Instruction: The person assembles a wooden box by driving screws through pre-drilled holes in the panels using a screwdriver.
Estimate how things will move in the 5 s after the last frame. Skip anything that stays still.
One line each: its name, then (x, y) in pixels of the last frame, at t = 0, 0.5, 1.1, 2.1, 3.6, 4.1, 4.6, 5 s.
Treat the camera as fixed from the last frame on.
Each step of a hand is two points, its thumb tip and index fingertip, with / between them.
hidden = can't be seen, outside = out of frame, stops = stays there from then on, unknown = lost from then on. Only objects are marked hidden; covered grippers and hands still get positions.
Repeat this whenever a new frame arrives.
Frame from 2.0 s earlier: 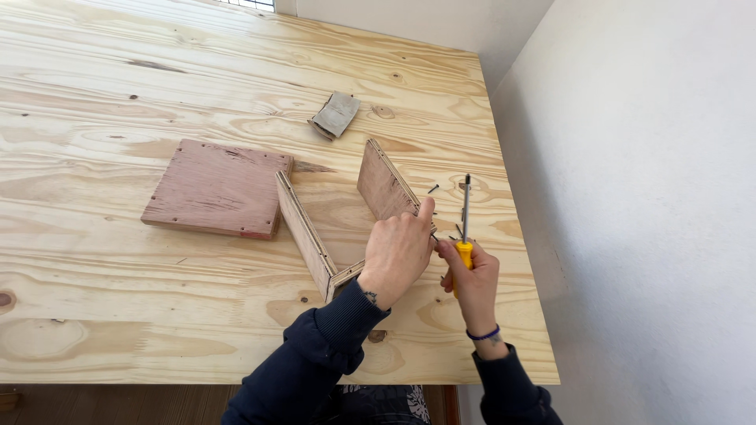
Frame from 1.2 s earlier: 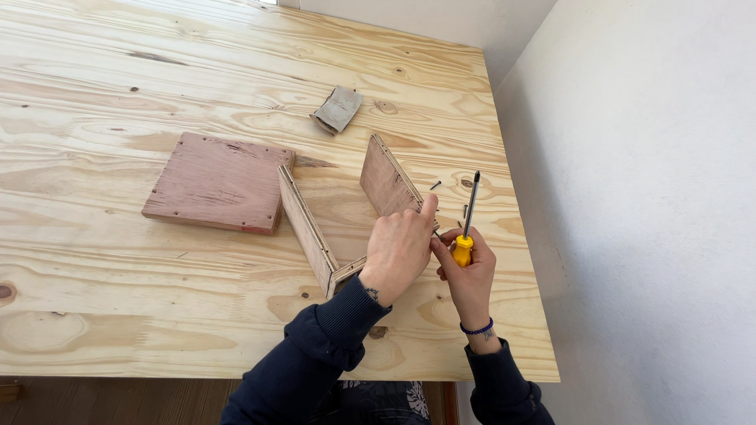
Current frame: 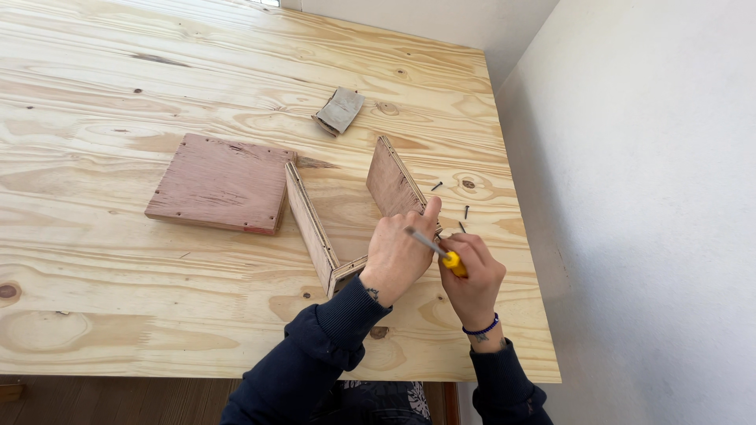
yellow-handled screwdriver: (446, 256) (475, 242) (484, 251) (462, 316) (498, 310) (509, 310) (476, 293) (465, 207)
partly assembled wooden box: (360, 226) (360, 225) (360, 226) (356, 212) (388, 231) (393, 235) (392, 235) (371, 219)
dark metal screw: (439, 237) (440, 239) (452, 247) hidden hidden hidden hidden hidden
dark metal screw: hidden hidden hidden hidden (337, 192) (337, 208) (337, 208) (355, 245)
dark metal screw: hidden hidden hidden hidden (360, 158) (350, 168) (350, 168) (310, 218)
left hand: (425, 242)/(430, 213) (426, 242)/(430, 215) (427, 244)/(429, 215) (410, 229)/(421, 206) (352, 240)/(313, 225) (322, 310)/(315, 270) (341, 162)/(346, 158) (344, 257)/(333, 229)
right hand: (442, 243)/(439, 242) (449, 237)/(443, 244) (453, 245)/(462, 256) (457, 330)/(458, 296) (484, 338)/(506, 313) (500, 338)/(515, 310) (432, 294)/(456, 270) (448, 211)/(453, 192)

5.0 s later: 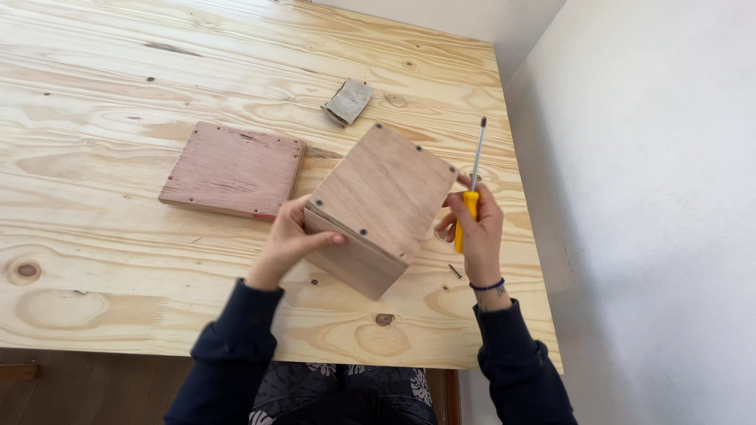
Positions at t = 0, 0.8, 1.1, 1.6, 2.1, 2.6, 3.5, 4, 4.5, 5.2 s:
yellow-handled screwdriver: (471, 196) (533, 198) (488, 204) (464, 196) (462, 195) (461, 198) (439, 185) (431, 178) (440, 193) (443, 184)
partly assembled wooden box: (378, 207) (395, 208) (395, 205) (394, 206) (394, 205) (393, 206) (392, 208) (393, 207) (391, 207) (396, 214)
dark metal screw: (363, 231) (404, 238) stops
dark metal screw: (319, 203) (351, 234) (351, 234) (351, 234) (351, 234) (351, 234) (351, 234) (351, 234) (351, 234) hidden
left hand: (352, 243)/(341, 215) (381, 253)/(342, 222) (384, 254)/(343, 192) (385, 252)/(358, 215) (385, 252)/(359, 215) (386, 251)/(358, 218) (383, 257)/(354, 225) (377, 268)/(359, 218) (358, 267)/(365, 215) (456, 206)/(456, 205)
right hand: (454, 199)/(460, 182) (579, 177)/(601, 158) (490, 184)/(546, 147) (466, 173)/(501, 152) (458, 171)/(492, 145) (450, 184)/(466, 178) (461, 109)/(446, 141) (409, 134)/(457, 129) (454, 189)/(443, 188) (436, 140)/(476, 149)

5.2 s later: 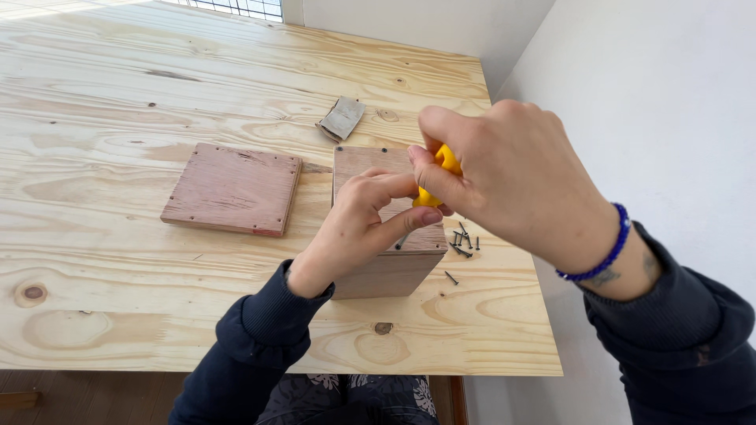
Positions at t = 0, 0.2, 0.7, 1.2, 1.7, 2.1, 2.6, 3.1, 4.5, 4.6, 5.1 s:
left hand: (440, 212)/(441, 212) (444, 211)/(435, 197) (432, 216)/(437, 211) (449, 221)/(423, 211) (424, 208)/(431, 221) (435, 218)/(438, 211) (448, 209)/(447, 198) (443, 207)/(453, 200) (427, 204)/(455, 198) (435, 210)/(450, 197) (446, 213)/(439, 195)
right hand: (419, 153)/(456, 159) (409, 163)/(437, 160) (395, 163)/(470, 164) (414, 192)/(458, 179) (409, 169)/(461, 171) (394, 175)/(476, 170) (408, 187)/(467, 166) (400, 154)/(485, 155) (437, 193)/(451, 194) (439, 198)/(443, 198) (423, 181)/(452, 178)

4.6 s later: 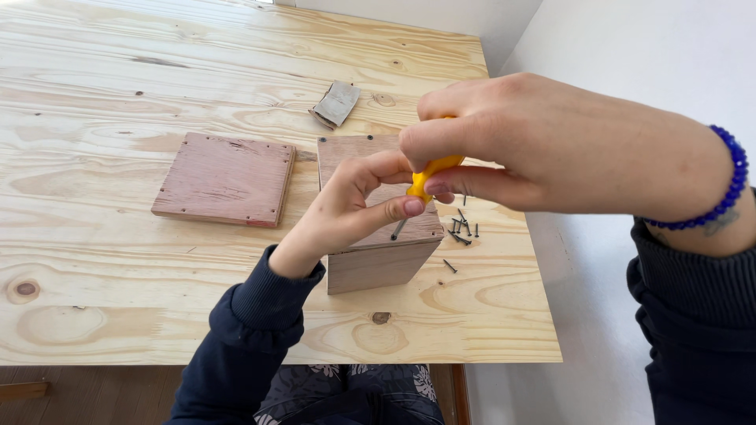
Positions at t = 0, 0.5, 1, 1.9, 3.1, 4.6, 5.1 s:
left hand: (427, 201)/(442, 186) (438, 204)/(431, 185) (439, 201)/(428, 181) (440, 214)/(436, 182) (422, 201)/(452, 187) (417, 189)/(441, 156) (418, 182)/(440, 165)
right hand: (430, 189)/(434, 188) (412, 170)/(444, 167) (386, 141)/(470, 138) (389, 171)/(461, 150) (419, 191)/(435, 194) (424, 173)/(413, 143) (431, 165)/(415, 148)

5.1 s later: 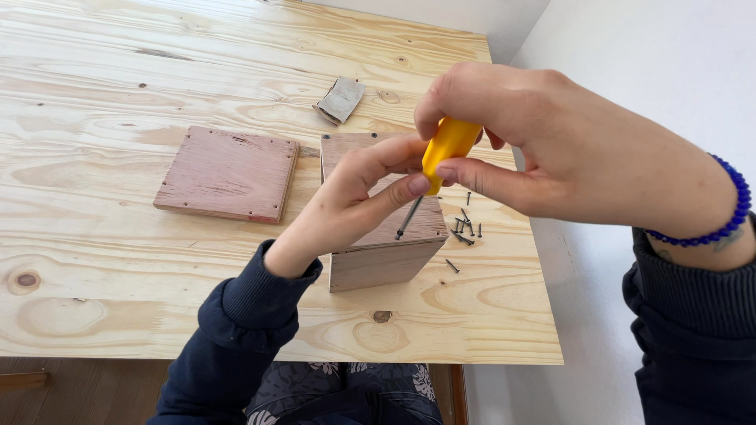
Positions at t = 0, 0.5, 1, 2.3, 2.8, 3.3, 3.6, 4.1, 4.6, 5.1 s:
yellow-handled screwdriver: (435, 169) (437, 167) (437, 161) (445, 152) (439, 148) (460, 178) (586, 211) (477, 273) (476, 256) (482, 267)
dark metal screw: (399, 235) (403, 235) (401, 235) (400, 235) (400, 235) (401, 234) (400, 228) (426, 249) (458, 245) (458, 250)
left hand: (429, 179)/(451, 163) (436, 183)/(455, 152) (454, 194)/(441, 163) (436, 172)/(441, 145) (433, 201)/(420, 148) (399, 240)/(389, 221) (403, 237)/(383, 222) (426, 254)/(416, 236) (277, 183)/(289, 193) (354, 182)/(375, 185)
right hand: (444, 163)/(428, 145) (444, 154)/(433, 148) (430, 142)/(454, 118) (420, 152)/(442, 80) (409, 143)/(445, 89) (487, 183)/(491, 137) (540, 226)/(554, 200) (432, 256)/(431, 252) (458, 256)/(457, 254) (455, 269)/(459, 250)

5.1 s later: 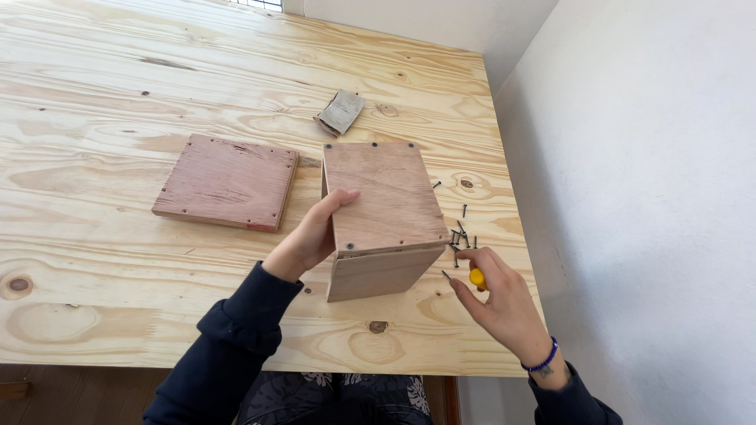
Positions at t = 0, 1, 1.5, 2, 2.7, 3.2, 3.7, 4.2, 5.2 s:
yellow-handled screwdriver: (480, 279) (449, 284) (448, 285) (541, 285) (523, 250) (499, 239) (496, 235) (497, 234) (477, 236)
partly assembled wooden box: (384, 217) (371, 229) (363, 232) (367, 234) (373, 236) (359, 227) (365, 221) stops
dark metal screw: (350, 246) (416, 275) (415, 277) (422, 277) (436, 273) (435, 254) (437, 254) (433, 255) (431, 255)
left hand: (355, 193)/(375, 196) (383, 245)/(386, 230) (378, 248)/(390, 243) (379, 249)/(380, 237) (388, 253)/(393, 237) (382, 241)/(396, 225) (388, 236)/(399, 225) (389, 238)/(391, 219) (390, 239)/(386, 219)
right hand: (454, 280)/(457, 262) (400, 308)/(424, 251) (399, 310)/(421, 255) (681, 273)/(636, 283) (575, 208)/(562, 238) (543, 203)/(534, 230) (503, 198)/(508, 224) (460, 234)/(498, 241) (489, 247)/(506, 244)

